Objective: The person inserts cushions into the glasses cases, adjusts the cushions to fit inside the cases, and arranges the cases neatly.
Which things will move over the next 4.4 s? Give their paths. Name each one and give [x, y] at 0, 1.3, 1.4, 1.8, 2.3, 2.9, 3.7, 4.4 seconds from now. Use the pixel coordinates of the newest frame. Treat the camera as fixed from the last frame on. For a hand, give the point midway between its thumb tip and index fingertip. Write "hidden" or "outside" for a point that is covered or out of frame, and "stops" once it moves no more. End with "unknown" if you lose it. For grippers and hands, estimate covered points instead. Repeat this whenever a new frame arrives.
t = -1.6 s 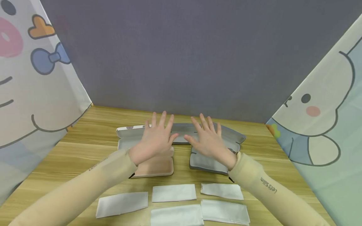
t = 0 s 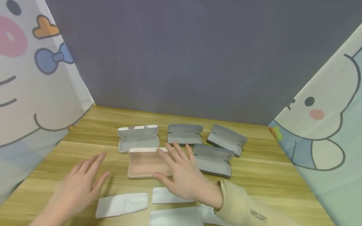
folded white cloth cushion: [122, 205] [122, 205] [122, 205] [122, 205] [121, 205] [121, 205] [122, 201] [132, 181]
left hand: [102, 167] [103, 198] [103, 200] [102, 202] [102, 207] [101, 210] [98, 208] [112, 184]
right hand: [152, 164] [133, 202] [135, 203] [137, 205] [140, 207] [141, 208] [143, 201] [154, 186]

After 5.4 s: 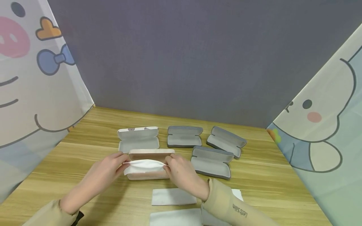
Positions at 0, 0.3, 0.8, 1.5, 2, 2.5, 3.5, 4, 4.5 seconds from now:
left hand: [126, 169] [126, 166] [130, 166] [131, 166] [133, 168] [132, 170] stops

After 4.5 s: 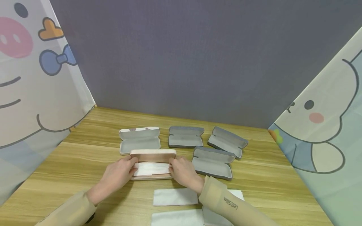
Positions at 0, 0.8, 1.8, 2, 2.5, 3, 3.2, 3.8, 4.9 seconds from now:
left hand: [132, 171] [129, 165] [132, 157] [132, 157] [132, 158] [133, 160] [134, 161] [134, 160] [133, 166]
right hand: [169, 171] [172, 165] [171, 156] [171, 156] [168, 159] [168, 161] [168, 162] [168, 163] [169, 166]

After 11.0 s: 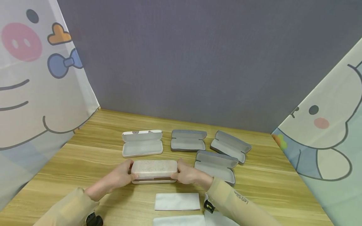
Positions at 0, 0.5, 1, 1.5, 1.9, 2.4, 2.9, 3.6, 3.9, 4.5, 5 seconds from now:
left hand: [135, 174] [133, 176] [133, 176] [132, 176] [133, 169] [148, 155] [166, 165] [171, 186] [170, 194] [164, 206] [161, 207]
right hand: [170, 176] [172, 173] [173, 174] [172, 174] [170, 177] [179, 167] [186, 169] [192, 189] [192, 195] [192, 201] [192, 206]

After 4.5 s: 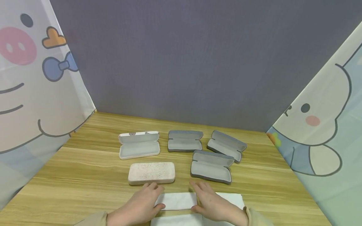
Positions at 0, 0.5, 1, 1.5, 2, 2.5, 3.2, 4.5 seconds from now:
folded white cloth cushion: [176, 201] [176, 201] [176, 201] [176, 201] [176, 202] [178, 197] [187, 183] [213, 164]
left hand: [162, 206] [159, 207] [156, 207] [155, 206] [155, 207] [155, 200] [166, 185] [195, 164]
right hand: [189, 200] [189, 205] [192, 207] [192, 207] [192, 209] [195, 203] [206, 189] [232, 171]

